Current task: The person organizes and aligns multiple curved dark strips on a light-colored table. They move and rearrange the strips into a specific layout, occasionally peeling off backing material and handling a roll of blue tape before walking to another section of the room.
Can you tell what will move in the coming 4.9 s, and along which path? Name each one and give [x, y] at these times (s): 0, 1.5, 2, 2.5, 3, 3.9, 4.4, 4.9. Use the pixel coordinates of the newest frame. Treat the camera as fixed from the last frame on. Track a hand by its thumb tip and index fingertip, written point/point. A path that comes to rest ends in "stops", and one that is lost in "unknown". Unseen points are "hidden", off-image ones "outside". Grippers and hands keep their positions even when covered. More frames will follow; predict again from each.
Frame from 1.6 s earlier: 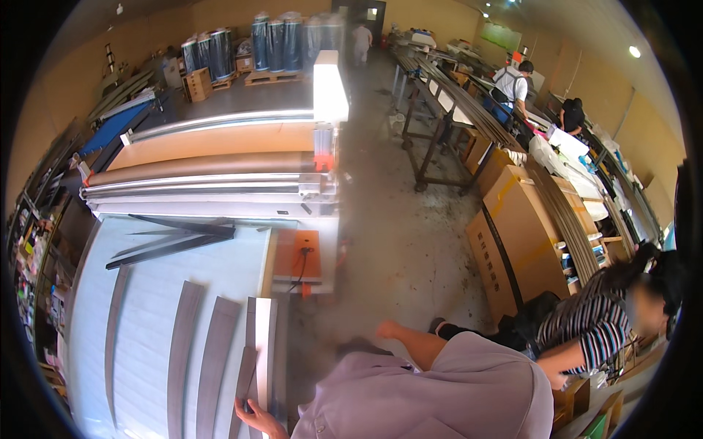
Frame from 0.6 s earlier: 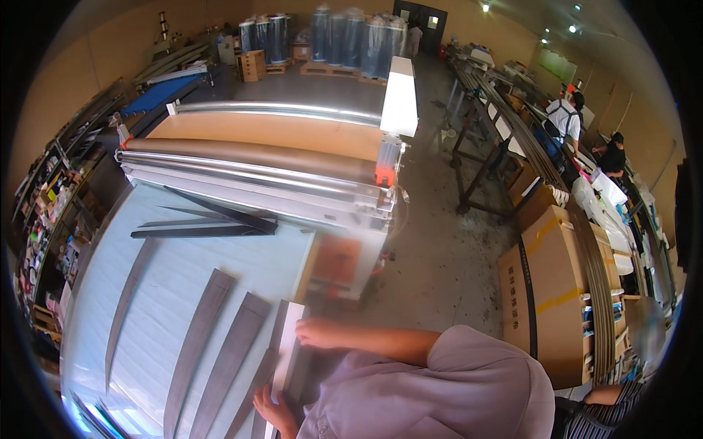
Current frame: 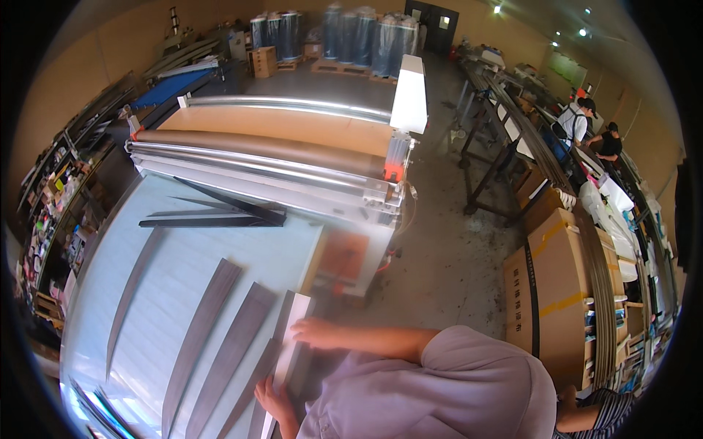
tapered white strip with dark back: [257, 379] [250, 393] [254, 383] [235, 359] [238, 349] stops
left hand: [284, 387]/[271, 379] [288, 386]/[273, 378] [268, 377]/[254, 370] [250, 334]/[248, 342] [252, 327]/[250, 335] [254, 326]/[251, 333] stops
right hand: [310, 346]/[295, 339] [289, 349]/[279, 343] [282, 339]/[278, 340] [270, 290]/[262, 290] [272, 293]/[260, 289] [271, 291]/[258, 287] stops

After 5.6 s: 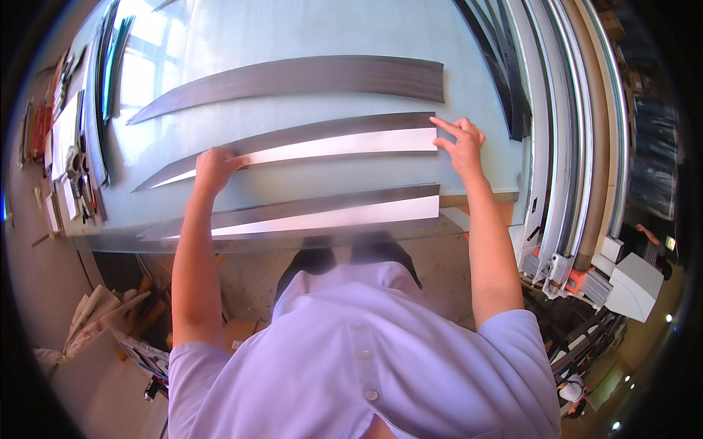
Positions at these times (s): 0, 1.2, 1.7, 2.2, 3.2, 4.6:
tapered white strip with dark back: [308, 148] [300, 153] [283, 155] [275, 155] [269, 155] [292, 150]
left hand: [245, 160]/[232, 167] [247, 159]/[235, 166] [239, 161]/[221, 168] [171, 177]/[158, 181] [253, 121]/[227, 99] [272, 167]/[261, 126]
right hand: [434, 143]/[432, 120] [277, 140]/[282, 102] [400, 116]/[420, 87] [407, 115]/[424, 86] [283, 123]/[285, 88] [377, 158]/[364, 123]

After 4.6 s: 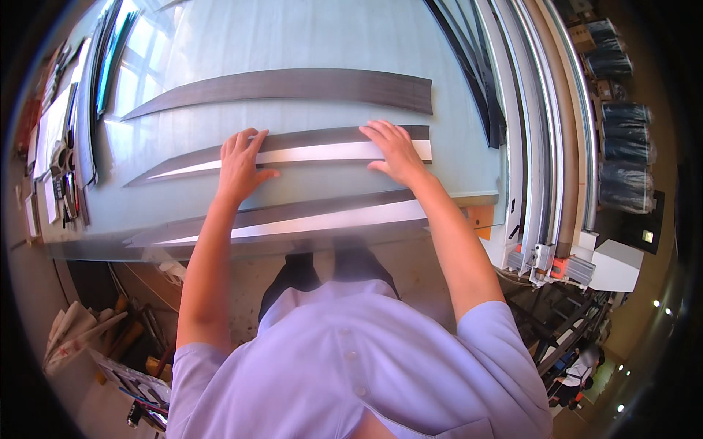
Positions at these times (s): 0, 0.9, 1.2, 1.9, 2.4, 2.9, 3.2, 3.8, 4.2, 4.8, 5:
tapered white strip with dark back: [294, 155] [298, 211] [298, 211] [270, 212] [271, 216] [277, 222] [295, 219] [287, 220] [270, 170] [282, 126] [282, 126]
wide curved dark strip: [292, 140] [298, 197] [297, 197] [267, 201] [269, 205] [273, 210] [294, 207] [284, 209] [271, 193] [279, 157] [284, 156]
left hand: [273, 172]/[265, 130] [259, 240]/[257, 198] [258, 239]/[255, 200] [242, 235]/[247, 198] [244, 239]/[251, 200] [174, 226]/[168, 214] [222, 239]/[213, 219] [243, 246]/[231, 221] [219, 211]/[223, 194] [232, 184]/[225, 163] [253, 173]/[243, 147]
right hand: [372, 165]/[363, 131] [358, 226]/[354, 203] [432, 209]/[438, 198] [402, 224]/[396, 202] [405, 226]/[398, 205] [426, 205]/[426, 198] [446, 211]/[443, 205] [420, 226]/[415, 219] [455, 193]/[448, 186] [418, 160]/[418, 149] [417, 137]/[423, 128]

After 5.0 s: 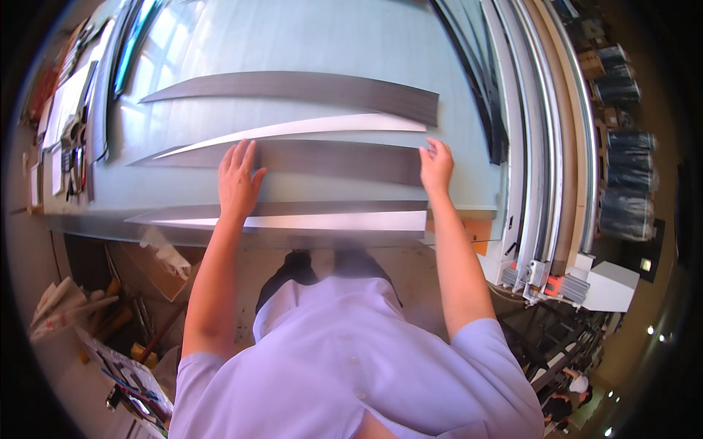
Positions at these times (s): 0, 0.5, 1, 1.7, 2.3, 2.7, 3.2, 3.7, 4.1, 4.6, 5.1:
tapered white strip with dark back: [294, 127] [292, 124] [298, 120] [298, 120] [298, 120] [298, 120] [303, 128] [304, 174] [313, 159] [311, 162] [313, 166]
wide curved dark strip: [291, 156] [283, 156] [264, 154] [264, 154] [264, 154] [298, 157] stops
left hand: [260, 168]/[253, 141] [282, 162]/[268, 129] [250, 233]/[244, 202] [252, 229]/[246, 210] [246, 232]/[244, 199] [295, 188]/[291, 152] [321, 160]/[319, 125] [367, 170]/[357, 167] [376, 161]/[364, 155] [375, 163]/[364, 159] [377, 163]/[367, 162]
right hand: [420, 149]/[427, 140] [406, 129]/[412, 114] [353, 237]/[344, 208] [355, 233]/[346, 210] [352, 235]/[342, 211] [416, 153]/[425, 143] [412, 111]/[410, 117] [423, 175]/[420, 164] [418, 170]/[415, 155] stops

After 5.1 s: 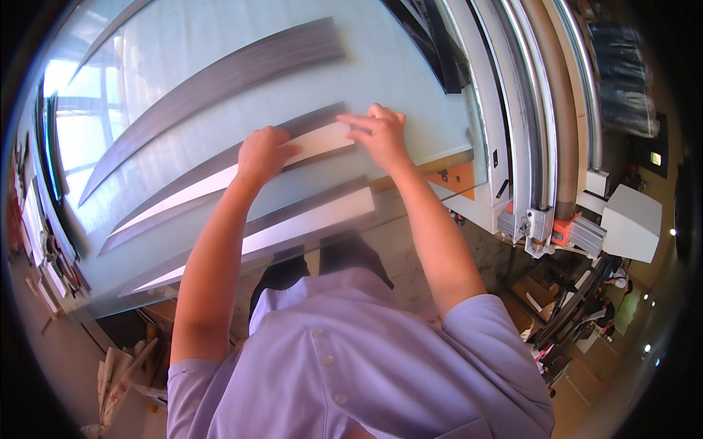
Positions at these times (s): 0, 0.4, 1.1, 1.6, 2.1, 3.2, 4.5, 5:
tapered white strip with dark back: [242, 171] [241, 171] [238, 174] [224, 180] [219, 182] [203, 192] [193, 196] [201, 197]
left hand: [295, 149]/[285, 151] [297, 149]/[287, 152] [220, 188]/[204, 189] [177, 204]/[172, 214] [181, 204]/[174, 215] [149, 226]/[141, 236] [145, 184]/[133, 178] [133, 192]/[106, 189]
right hand: [348, 135]/[341, 118] [351, 135]/[342, 118] [351, 136]/[344, 118] [359, 135]/[351, 116] [358, 123]/[348, 107] [311, 100]/[325, 66] [236, 125]/[223, 99] [292, 105]/[312, 67]

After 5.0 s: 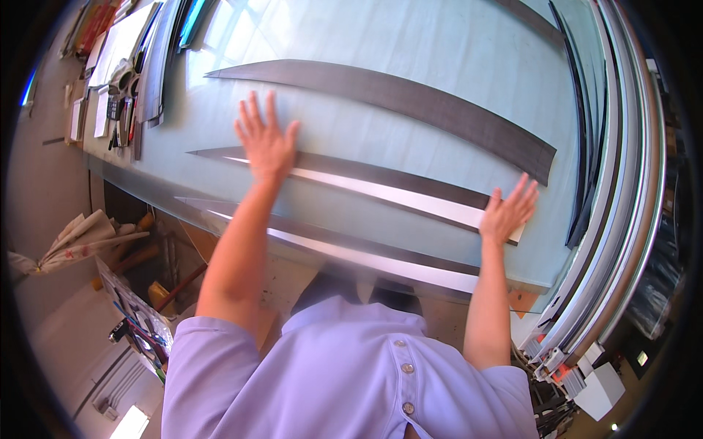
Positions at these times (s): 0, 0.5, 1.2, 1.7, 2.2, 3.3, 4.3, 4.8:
tapered white strip with dark back: [373, 190] [376, 190] [405, 197] [401, 195] [381, 181] [372, 224] [375, 248] [379, 245]
wide curved dark strip: [373, 176] [373, 176] [373, 176] [373, 176] [382, 156] [378, 194] [374, 216] [373, 214]
left hand: [296, 121]/[269, 92] [245, 113]/[223, 97] [264, 121]/[244, 96] [228, 117]/[211, 102] [360, 191]/[367, 152] [340, 230]/[358, 201] [319, 252]/[335, 222] [315, 248]/[335, 218]
right hand: [496, 186]/[526, 175] [523, 202]/[546, 192] [505, 194]/[536, 185] [526, 205]/[549, 196] [474, 227]/[482, 198] [457, 283]/[468, 258] [442, 284]/[467, 262] [477, 289]/[494, 277]

